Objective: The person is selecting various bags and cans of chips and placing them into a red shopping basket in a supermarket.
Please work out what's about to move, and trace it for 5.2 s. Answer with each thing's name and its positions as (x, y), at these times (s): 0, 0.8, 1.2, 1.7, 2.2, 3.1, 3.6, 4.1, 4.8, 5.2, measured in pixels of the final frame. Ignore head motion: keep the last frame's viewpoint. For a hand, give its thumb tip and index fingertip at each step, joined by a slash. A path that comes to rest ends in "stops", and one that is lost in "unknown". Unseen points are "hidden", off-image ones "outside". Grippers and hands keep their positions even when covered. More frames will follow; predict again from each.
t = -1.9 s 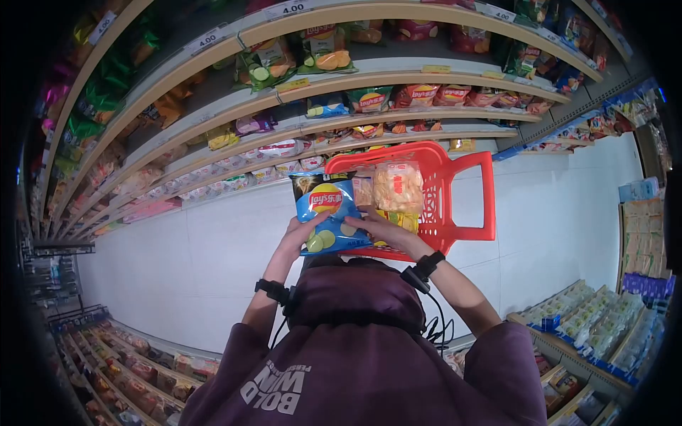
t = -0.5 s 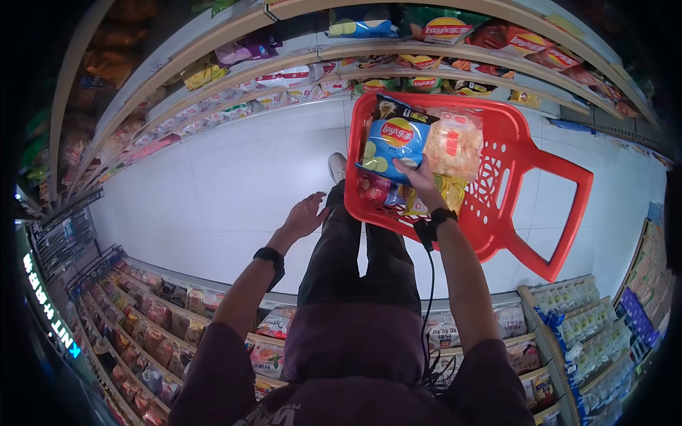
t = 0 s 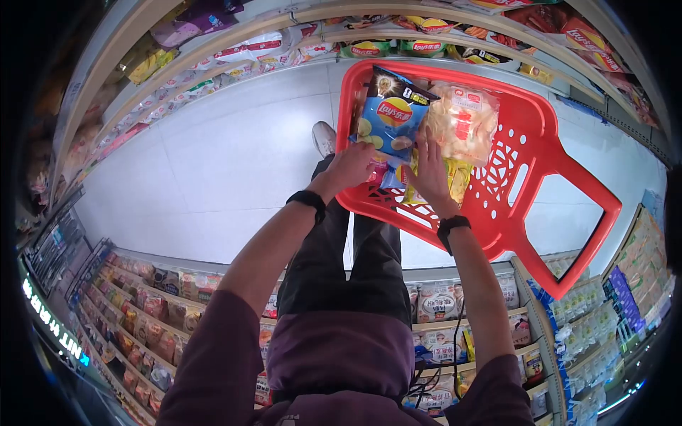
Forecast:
blue Lay's chip bag: (392, 115) (391, 115) (392, 115) (393, 117) (393, 115) (394, 114) (395, 117) (421, 131) stops
left hand: (374, 163)/(372, 151) (374, 144)/(375, 90) (378, 146)/(371, 99) (374, 152)/(367, 105) (396, 163)/(415, 143) (370, 152)/(382, 129) (380, 148)/(383, 123) (360, 158)/(360, 146) (349, 228)/(342, 220) (299, 247)/(293, 238)
right hand: (406, 163)/(419, 133) (405, 122)/(420, 96) (412, 119)/(419, 99) (404, 140)/(411, 118) (397, 180)/(391, 162) (390, 168)/(380, 148) (401, 142)/(403, 114) (406, 180)/(410, 157) (437, 236)/(440, 224) (471, 270)/(473, 254)

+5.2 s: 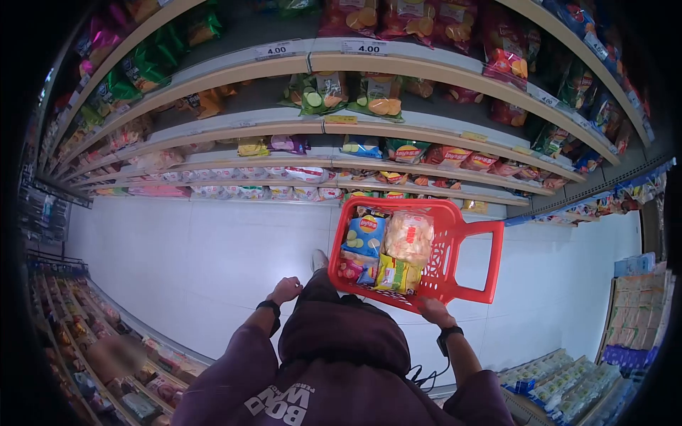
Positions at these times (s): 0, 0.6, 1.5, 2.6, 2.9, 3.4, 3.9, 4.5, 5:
red shopping basket: (396, 253) (396, 253) (407, 252) (415, 253) (415, 246) (409, 241) (406, 230) stops
left hand: (302, 286)/(298, 284) (302, 313)/(299, 310) (275, 330)/(272, 330) (339, 277)/(334, 276) (311, 302)/(306, 303) (319, 262)/(316, 263) (304, 286)/(301, 289) (307, 277)/(304, 279) (288, 308)/(284, 309)
right hand: (419, 308)/(420, 299) (487, 275)/(497, 272) (472, 307)/(483, 311) (495, 273)/(505, 273) (499, 262)/(508, 264) (495, 265)/(504, 267) (479, 236)/(494, 227) (412, 161)/(424, 153) (418, 143)/(417, 145)

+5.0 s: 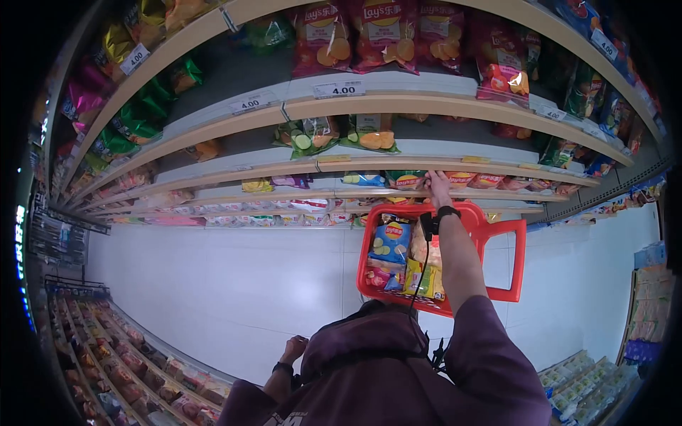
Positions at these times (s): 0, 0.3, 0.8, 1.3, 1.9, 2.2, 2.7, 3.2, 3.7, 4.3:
dark green Lay's chip bag: (407, 180) (403, 182) (392, 228) (371, 301) (313, 266) (314, 237) (321, 245) (315, 242) (324, 220) (312, 238)
left hand: (307, 339)/(303, 340) (314, 328)/(312, 329) (322, 313)/(319, 314) (328, 314)/(324, 314) (331, 282)/(321, 258) (313, 259)/(305, 240) (298, 254)/(310, 241) (300, 261)/(304, 245) (312, 261)/(311, 248) (303, 260)/(304, 243)
right hand: (428, 168)/(428, 170) (428, 180)/(429, 187) (411, 247)/(414, 243) (385, 290)/(385, 287) (333, 248)/(333, 246) (328, 214)/(330, 201) (330, 227)/(330, 209) (328, 236)/(330, 212) (319, 255)/(336, 215) (325, 245)/(333, 221)

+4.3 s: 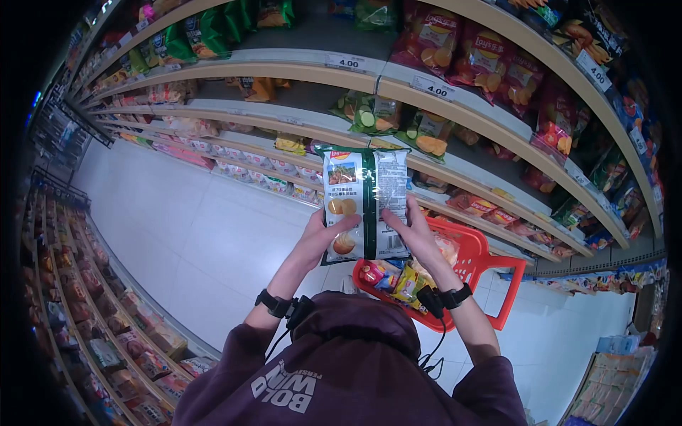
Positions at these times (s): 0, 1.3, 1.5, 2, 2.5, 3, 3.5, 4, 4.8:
dark green Lay's chip bag: (364, 204) (369, 212) (357, 204) (382, 203) (378, 214) (352, 258) (383, 283) (396, 262) (386, 271)
left hand: (355, 220)/(354, 207) (353, 217)/(352, 208) (353, 215)/(345, 198) (373, 228)/(374, 215) (363, 223)/(365, 215) (349, 259)/(342, 252) (343, 295)/(337, 288) (337, 290)/(333, 289) (364, 269)/(363, 265)
right hand: (383, 213)/(389, 196) (398, 204)/(393, 195) (392, 208)/(399, 189) (387, 223)/(393, 204) (396, 217)/(391, 209) (362, 282)/(373, 274) (384, 287)/(393, 277) (408, 271)/(405, 260) (396, 274)/(411, 265)

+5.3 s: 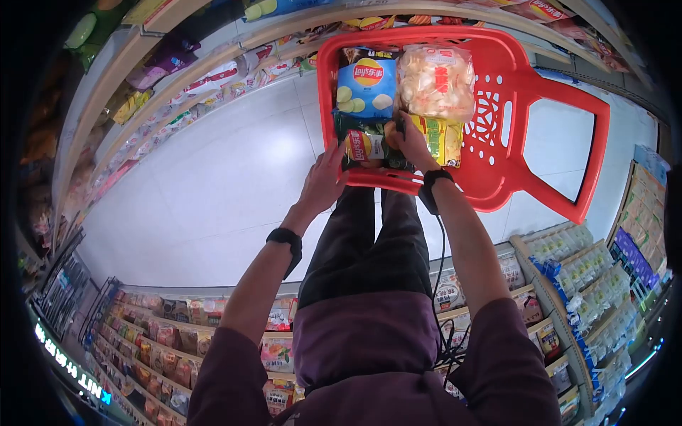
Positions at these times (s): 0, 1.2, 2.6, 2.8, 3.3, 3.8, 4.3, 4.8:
red shopping basket: (425, 115) (425, 115) (445, 127) (445, 133) (446, 143) (502, 163) (522, 171) (521, 170)
left hand: (345, 173)/(342, 143) (366, 163)/(368, 145) (299, 219)/(297, 218) (303, 216)/(299, 214) (336, 234)/(329, 231) (398, 221)/(388, 218) (434, 215)/(421, 212) (425, 226)/(414, 224)
right hand: (396, 131)/(403, 111) (400, 159)/(389, 137) (581, 180)/(594, 169) (583, 179)/(592, 179) (578, 173)/(588, 169) (580, 179)/(579, 164) (589, 176)/(588, 162) (599, 168)/(598, 159)

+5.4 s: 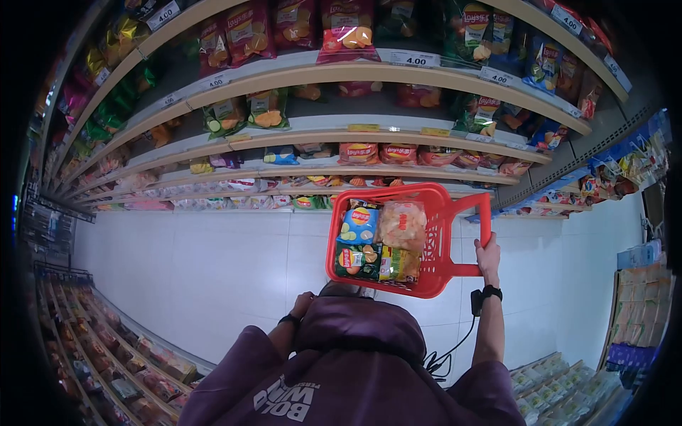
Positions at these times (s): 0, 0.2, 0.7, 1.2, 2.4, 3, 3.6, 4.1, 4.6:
red shopping basket: (391, 240) (388, 238) (387, 232) (392, 223) (388, 250) stops
orange Lay's chip bag: (359, 153) (359, 153) (359, 153) (360, 155) (355, 249) (367, 217) (359, 212) (359, 226) (378, 214)
left hand: (318, 297)/(314, 298) (320, 289)/(315, 286) (343, 152)/(336, 151) (349, 142)/(345, 142) (341, 242)/(338, 241) (331, 191)/(340, 186) (351, 203)/(345, 189) (332, 188)/(336, 184) (378, 251)/(373, 211)
right hand: (478, 241)/(488, 234) (478, 240)/(487, 237) (478, 243)/(487, 240) (477, 242)/(485, 240) (469, 239)/(486, 223) (373, 233)/(383, 195) (358, 244)/(386, 192) (370, 230)/(384, 195) (404, 197)/(407, 186)

